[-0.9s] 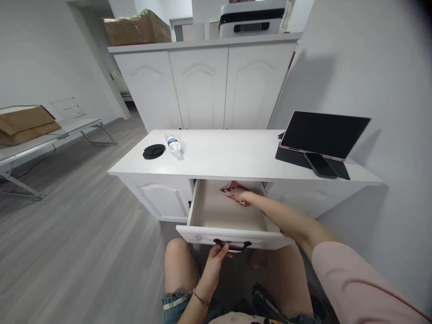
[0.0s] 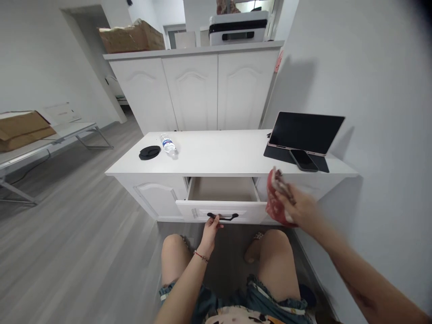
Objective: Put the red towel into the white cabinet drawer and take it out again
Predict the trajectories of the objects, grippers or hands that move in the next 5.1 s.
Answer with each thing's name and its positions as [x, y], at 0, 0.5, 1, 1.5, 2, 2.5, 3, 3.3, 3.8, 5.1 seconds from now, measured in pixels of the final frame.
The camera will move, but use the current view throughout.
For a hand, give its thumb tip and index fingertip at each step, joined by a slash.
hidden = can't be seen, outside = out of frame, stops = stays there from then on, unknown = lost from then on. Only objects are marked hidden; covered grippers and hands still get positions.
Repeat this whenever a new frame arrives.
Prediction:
red towel with white lettering: [279, 198] [227, 198] [196, 207] [215, 210] [250, 212] [257, 215] [240, 222] [215, 226] [191, 221] [251, 216]
left hand: [219, 215]/[220, 220] [219, 215]/[221, 214] [216, 209]/[215, 205] [220, 223]/[220, 218] [215, 216]/[217, 219] [217, 215]/[217, 219] [218, 215]/[217, 219] [211, 227]/[211, 227] [200, 242]/[200, 244] [223, 214]/[222, 217]
right hand: [274, 194]/[273, 191] [220, 211]/[214, 204] [194, 224]/[185, 219] [211, 223]/[203, 219] [248, 224]/[238, 218] [249, 224]/[247, 215] [236, 221]/[241, 217] [218, 221]/[220, 219] [201, 216]/[201, 214] [268, 218]/[265, 214]

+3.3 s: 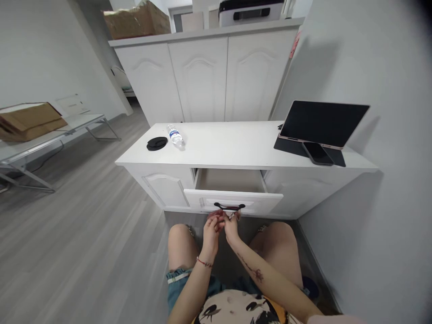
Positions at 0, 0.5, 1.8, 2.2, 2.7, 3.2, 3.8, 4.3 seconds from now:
red towel with white lettering: [221, 217] [198, 211] [259, 208] [248, 228] [232, 248] [235, 248] [241, 248] [232, 260]
white drawer with black handle: [230, 202] [230, 202] [229, 203] [229, 198] [229, 185] [228, 180] stops
left hand: [217, 217]/[217, 218] [207, 231]/[206, 233] [230, 205]/[228, 208] [230, 201]/[229, 204] [230, 186]/[227, 193] [229, 179]/[227, 185] [231, 230]/[242, 236] [223, 250]/[221, 247]
right hand: [224, 212]/[226, 210] [207, 206]/[208, 205] [276, 211]/[273, 207] [255, 226]/[255, 224] [237, 246]/[234, 241] unknown

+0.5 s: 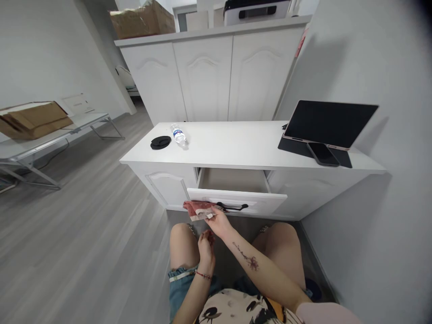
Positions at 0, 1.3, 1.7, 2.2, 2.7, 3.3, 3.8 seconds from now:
red towel with white lettering: [200, 210] [262, 208] [251, 228] [234, 248] [238, 248] [243, 248] [234, 260]
white drawer with black handle: [234, 202] [232, 203] [232, 197] [232, 185] [231, 180] stops
left hand: [209, 230]/[209, 232] [233, 205]/[231, 208] [234, 200]/[232, 203] [233, 186]/[230, 192] [232, 179]/[229, 185] [233, 230]/[245, 236] [225, 249]/[223, 246]
right hand: [210, 206]/[211, 204] [280, 212]/[277, 207] [258, 226]/[258, 224] [240, 245]/[237, 241] unknown

